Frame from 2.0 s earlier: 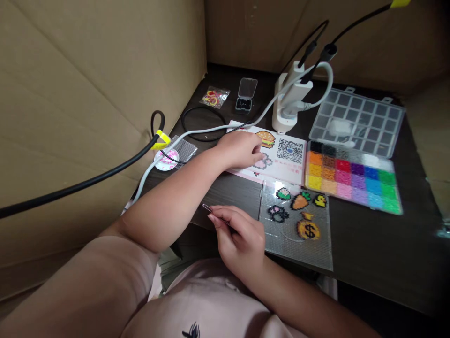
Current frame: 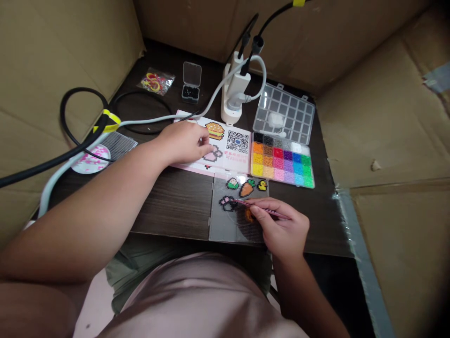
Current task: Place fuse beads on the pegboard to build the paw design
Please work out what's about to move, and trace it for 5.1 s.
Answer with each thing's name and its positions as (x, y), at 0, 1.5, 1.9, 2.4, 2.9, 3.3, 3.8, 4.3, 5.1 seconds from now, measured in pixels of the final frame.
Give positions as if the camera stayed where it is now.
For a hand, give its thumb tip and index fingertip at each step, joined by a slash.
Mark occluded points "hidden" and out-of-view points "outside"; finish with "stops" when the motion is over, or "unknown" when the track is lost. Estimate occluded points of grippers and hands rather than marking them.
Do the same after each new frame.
pink tweezers: (262, 209) (314, 175) (312, 175) (311, 176) (313, 175) (317, 174) (313, 176) stops
left hand: (212, 150)/(204, 148) (213, 150)/(199, 153) stops
right hand: (251, 204)/(249, 207) (300, 169)/(301, 172) (298, 169)/(298, 171) (298, 169)/(299, 172) (300, 167)/(301, 171) (303, 167)/(304, 172) (298, 170)/(298, 173) stops

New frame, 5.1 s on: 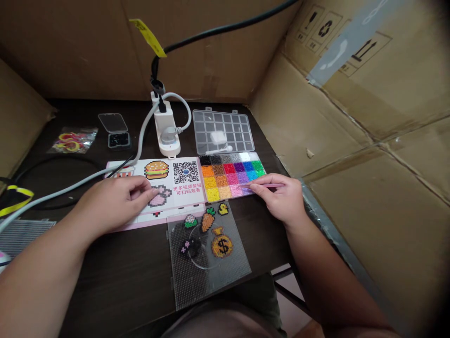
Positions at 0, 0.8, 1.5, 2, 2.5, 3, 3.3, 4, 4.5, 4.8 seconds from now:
pink tweezers: (262, 186) (263, 193) (212, 236) (212, 236) (211, 237) (266, 193) (264, 188) stops
left hand: (157, 191)/(145, 202) (157, 192)/(145, 200) (158, 192)/(150, 196) (158, 193)/(151, 194) (158, 192)/(150, 196) (157, 191)/(146, 201) stops
right hand: (246, 183)/(250, 185) (247, 192)/(252, 192) (202, 239)/(208, 242) (201, 239)/(208, 241) (201, 239)/(207, 244) (250, 188)/(254, 189) (250, 183)/(253, 185) stops

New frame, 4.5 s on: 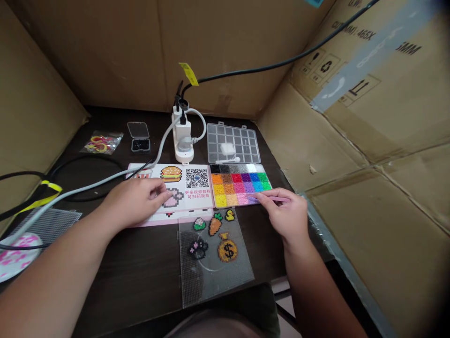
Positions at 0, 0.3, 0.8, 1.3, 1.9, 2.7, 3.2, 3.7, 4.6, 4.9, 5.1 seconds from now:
pink tweezers: (268, 197) (268, 198) (270, 198) (223, 234) (221, 236) (221, 234) (220, 234) (220, 234) (273, 198) (270, 198) (268, 199)
right hand: (255, 192)/(258, 195) (255, 192)/(258, 195) (254, 194)/(259, 195) (212, 238)/(219, 239) (209, 239)/(216, 240) (210, 237)/(217, 237) (208, 237)/(216, 237) (210, 236)/(216, 236) (260, 193)/(263, 194) (258, 194)/(261, 195) (257, 195)/(260, 197)

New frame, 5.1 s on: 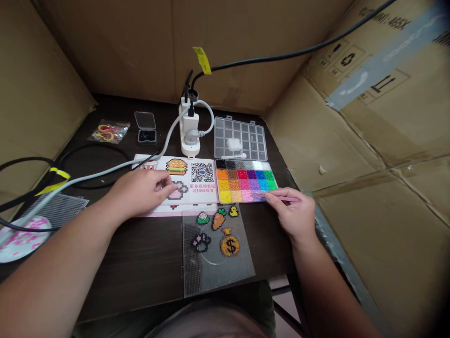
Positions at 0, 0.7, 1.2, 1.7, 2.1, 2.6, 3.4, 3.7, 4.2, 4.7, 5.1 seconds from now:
pink tweezers: (274, 197) (274, 196) (276, 196) (263, 208) (231, 229) (231, 231) (231, 230) (230, 230) (253, 213) (276, 196) (272, 196)
right hand: (263, 193)/(265, 194) (260, 190)/(265, 192) (261, 190)/(267, 193) (249, 205)/(255, 207) (217, 231)/(224, 234) (215, 232)/(221, 235) (217, 231)/(222, 234) (218, 232)/(221, 234) (241, 209)/(245, 212) (264, 191)/(267, 193) (259, 192)/(265, 194)

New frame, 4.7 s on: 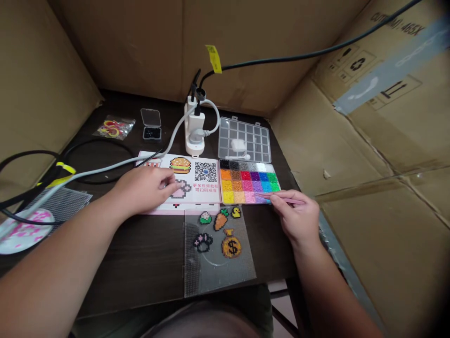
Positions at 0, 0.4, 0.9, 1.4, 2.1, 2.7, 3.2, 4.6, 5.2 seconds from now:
pink tweezers: (279, 199) (275, 199) (277, 199) (279, 200) (277, 201) (274, 208) (232, 232) (249, 220) (281, 200)
right hand: (267, 194)/(269, 196) (263, 194)/(267, 197) (264, 194)/(268, 196) (267, 194)/(271, 197) (265, 196)/(269, 198) (260, 204)/(264, 207) (218, 231)/(223, 236) (232, 221)/(236, 224) (269, 195)/(271, 197)

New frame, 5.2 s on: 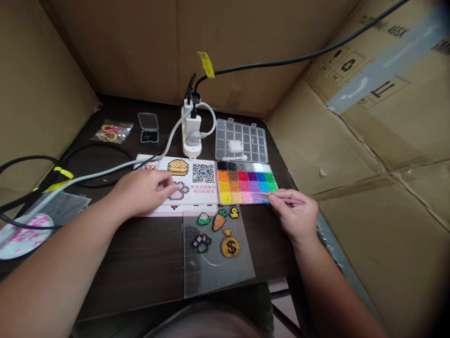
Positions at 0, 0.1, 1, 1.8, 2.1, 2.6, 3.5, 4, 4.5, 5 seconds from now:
pink tweezers: (278, 199) (276, 200) (274, 198) (280, 197) (252, 219) (228, 233) stops
right hand: (266, 194)/(269, 197) (264, 195)/(267, 196) (262, 193)/(266, 195) (269, 192)/(272, 195) (239, 218)/(245, 222) (219, 233)/(223, 237) stops

